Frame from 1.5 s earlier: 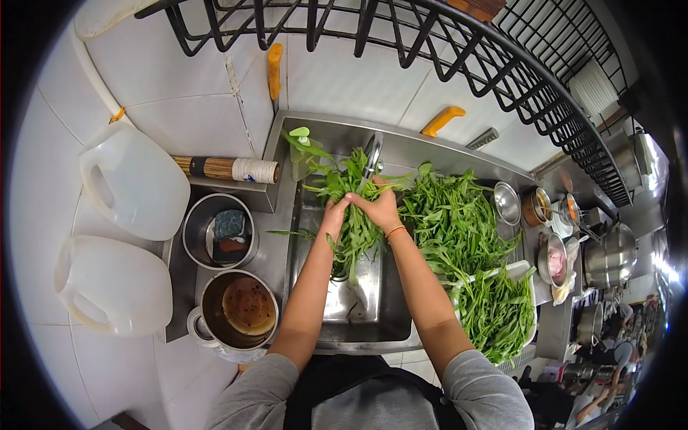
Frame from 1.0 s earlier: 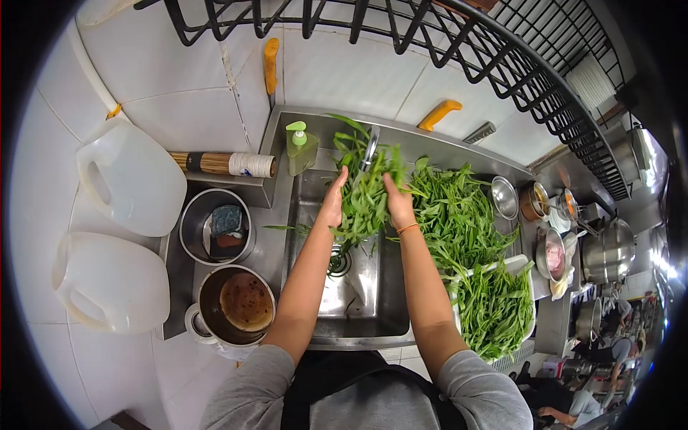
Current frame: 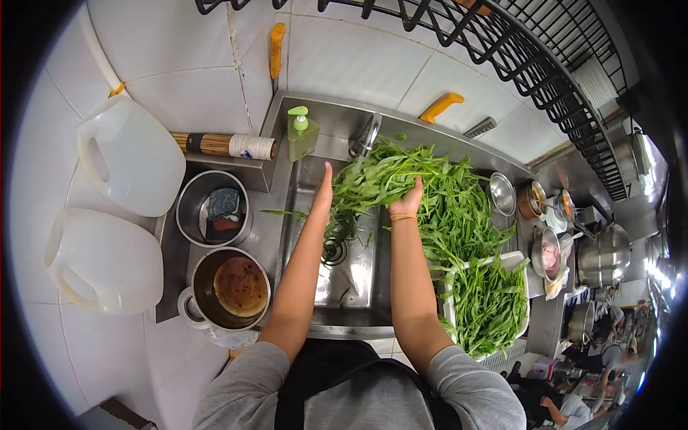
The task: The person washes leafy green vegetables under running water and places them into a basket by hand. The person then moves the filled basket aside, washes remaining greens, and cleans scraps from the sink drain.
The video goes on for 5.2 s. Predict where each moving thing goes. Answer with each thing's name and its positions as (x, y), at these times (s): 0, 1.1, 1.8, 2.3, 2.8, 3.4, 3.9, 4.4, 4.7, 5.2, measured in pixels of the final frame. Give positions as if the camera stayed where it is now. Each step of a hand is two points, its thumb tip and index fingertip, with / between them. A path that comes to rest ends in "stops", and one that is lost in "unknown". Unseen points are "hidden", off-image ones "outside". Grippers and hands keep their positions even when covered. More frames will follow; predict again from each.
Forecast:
bunch of leafy greens: (376, 181) (369, 180) (358, 187) (355, 180) (379, 180) (387, 211) (502, 307) (493, 295) hidden hidden
left hand: (333, 164)/(336, 171) (338, 194)/(347, 184) (354, 181)/(337, 151) (345, 160)/(342, 146) (335, 173)/(352, 183) (360, 168)/(377, 172) (477, 298)/(476, 268) (474, 296)/(476, 285) (459, 273)/(457, 267) (473, 317)/(477, 295)
right hand: (418, 172)/(404, 162) (411, 177)/(399, 166) (380, 161)/(369, 159) (382, 160)/(371, 158) (413, 159)/(397, 153) (397, 210)/(394, 197) (499, 323)/(531, 314) (497, 307)/(504, 287) (459, 194)/(475, 191) (470, 197)/(478, 180)

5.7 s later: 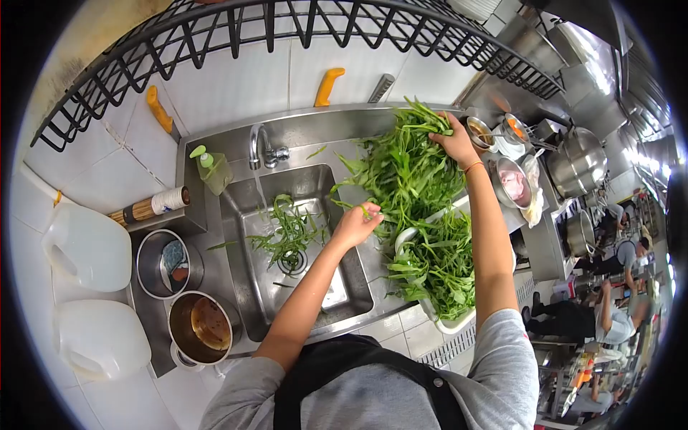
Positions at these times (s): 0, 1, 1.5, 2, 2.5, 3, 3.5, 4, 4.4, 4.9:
bunch of leafy greens: (409, 161) (268, 209) (264, 205) (254, 209) (269, 202) (269, 196) (274, 174) (260, 176) (263, 178) (265, 198)
left hand: (382, 217)/(378, 210) (232, 196)/(253, 185) (250, 187)/(255, 181) (232, 198)/(242, 189) (249, 188)/(260, 182) (246, 166)/(275, 164) (263, 183)/(250, 164) (243, 187)/(233, 176) (245, 184)/(243, 189) (236, 178)/(234, 173)
right hand: (431, 133)/(438, 115) (275, 179)/(274, 173) (267, 184)/(268, 183) (248, 185)/(256, 174) (265, 163)/(277, 162) (261, 172)/(266, 166) (285, 153)/(275, 157) (269, 160)/(267, 163) (269, 171)/(268, 170) (272, 177)/(265, 176)

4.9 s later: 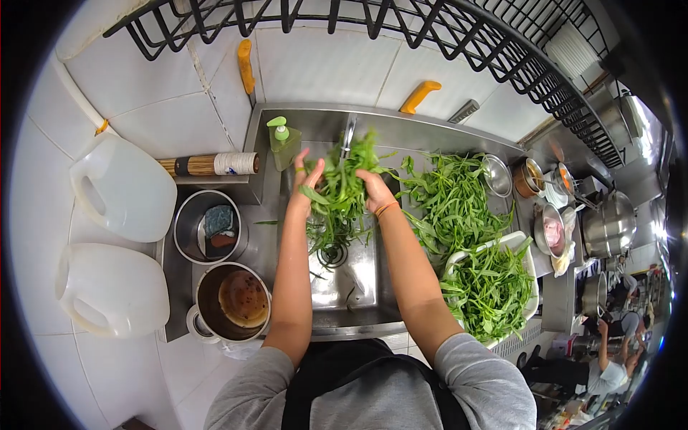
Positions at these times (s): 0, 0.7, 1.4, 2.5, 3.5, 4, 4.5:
bunch of leafy greens: (342, 188) (316, 165) (474, 236) hidden hidden hidden hidden
bunch of leafy greens: hidden hidden hidden (449, 195) (384, 215) (331, 196) (345, 189)
left hand: (321, 161)/(314, 154) (313, 174)/(321, 169) (466, 269)/(474, 233) (438, 275)/(436, 251) (341, 164)/(349, 160) (327, 178)/(323, 172) (340, 169)/(337, 167)
right hand: (353, 170)/(345, 167) (326, 175)/(339, 165) (488, 247)/(495, 217) (459, 195)/(476, 185) (380, 209)/(373, 193) (333, 168)/(340, 160) (347, 165)/(349, 162)

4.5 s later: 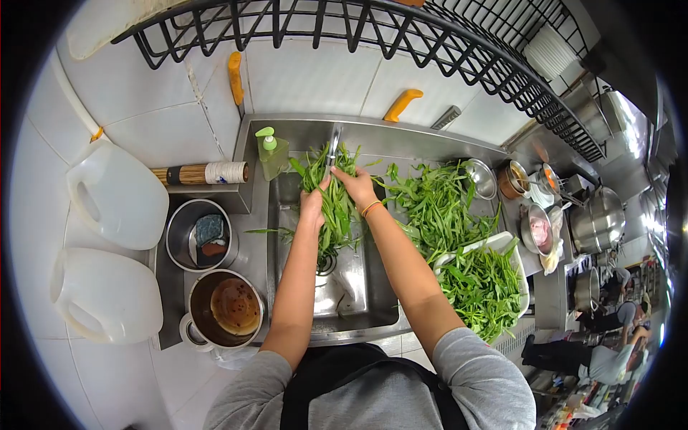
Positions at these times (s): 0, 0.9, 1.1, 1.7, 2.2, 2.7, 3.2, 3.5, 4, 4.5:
bunch of leafy greens: (331, 196) (326, 182) (312, 164) (308, 176) (327, 190) (481, 233) hidden hidden hidden hidden
bunch of leafy greens: hidden hidden hidden hidden hidden hidden hidden (479, 199) (472, 194) (459, 199)
left hand: (326, 176)/(324, 175) (313, 164)/(325, 163) (304, 153)/(311, 149) (311, 171)/(314, 169) (311, 188)/(325, 178) (440, 255)/(448, 244) (468, 296)/(458, 278) (483, 267)/(469, 247) (443, 240)/(438, 207) (431, 229)/(426, 205)
right hand: (333, 172)/(335, 169) (355, 171)/(347, 173) (344, 182)/(336, 181) (341, 178)/(337, 183) (344, 175)/(340, 181) (479, 260)/(500, 236) (524, 223)/(531, 231) (490, 214)/(494, 218) (471, 172)/(484, 165) (446, 183)/(460, 176)

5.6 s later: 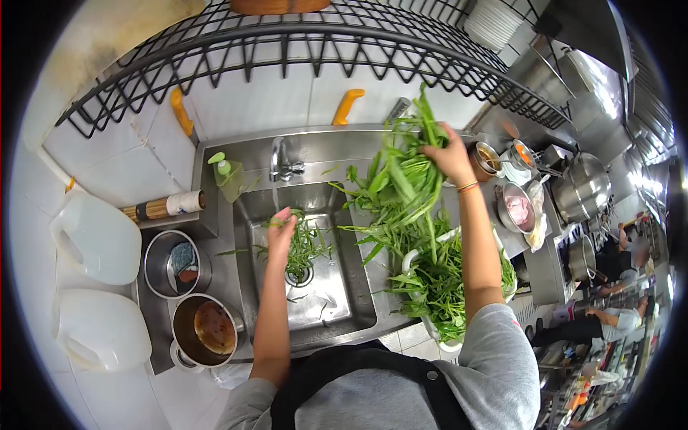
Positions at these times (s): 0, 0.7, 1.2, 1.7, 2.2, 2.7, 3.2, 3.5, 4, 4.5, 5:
bunch of leafy greens: (406, 172) (263, 222) (272, 218) (277, 213) (292, 208) (279, 218) (279, 205) (325, 212) (499, 255) hidden hidden
left hand: (293, 217)/(288, 210) (251, 196)/(255, 194) (257, 189)/(261, 188) (277, 198)/(270, 185) (280, 198)/(275, 182) (256, 191)/(267, 185) (251, 193)/(257, 189) (298, 214)/(306, 206) (444, 259)/(433, 266) (438, 287)/(430, 287) (372, 180)/(344, 174)
right hand: (423, 148)/(428, 131) (262, 182)/(266, 181) (264, 202)/(280, 186) (288, 188)/(288, 182) (311, 190)/(307, 180) (265, 204)/(266, 193) (261, 196)/(273, 182) (308, 219)/(321, 196) (490, 270)/(507, 253) (434, 212)/(453, 201) (399, 230)/(396, 214)

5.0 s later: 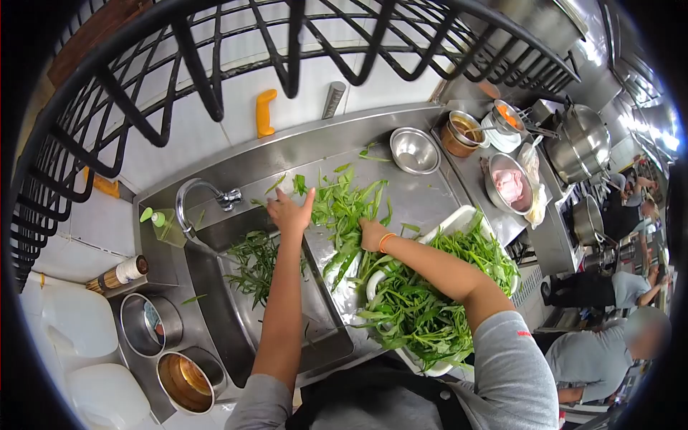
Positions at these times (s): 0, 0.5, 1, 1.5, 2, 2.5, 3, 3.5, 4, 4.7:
bunch of leafy greens: (344, 213) (361, 210) (236, 255) (218, 239) (206, 232) (226, 244) (443, 260) (436, 265) hidden hidden
left hand: (317, 194)/(285, 191) (369, 229)/(336, 193) (221, 251)/(209, 243) (194, 249)/(203, 241) (184, 240)/(201, 230) (206, 249)/(219, 242) (440, 297)/(432, 270) (421, 285)/(416, 276) (432, 302)/(417, 296) (379, 317)/(358, 306)
right hand: (366, 240)/(360, 220) (360, 214)/(365, 190) (213, 234)/(214, 230) (211, 199)/(211, 199) (196, 242)/(200, 222) (216, 259)/(223, 236) (447, 285)/(476, 253) (449, 261)/(455, 234) (495, 252)/(495, 222) (494, 238)/(498, 234)

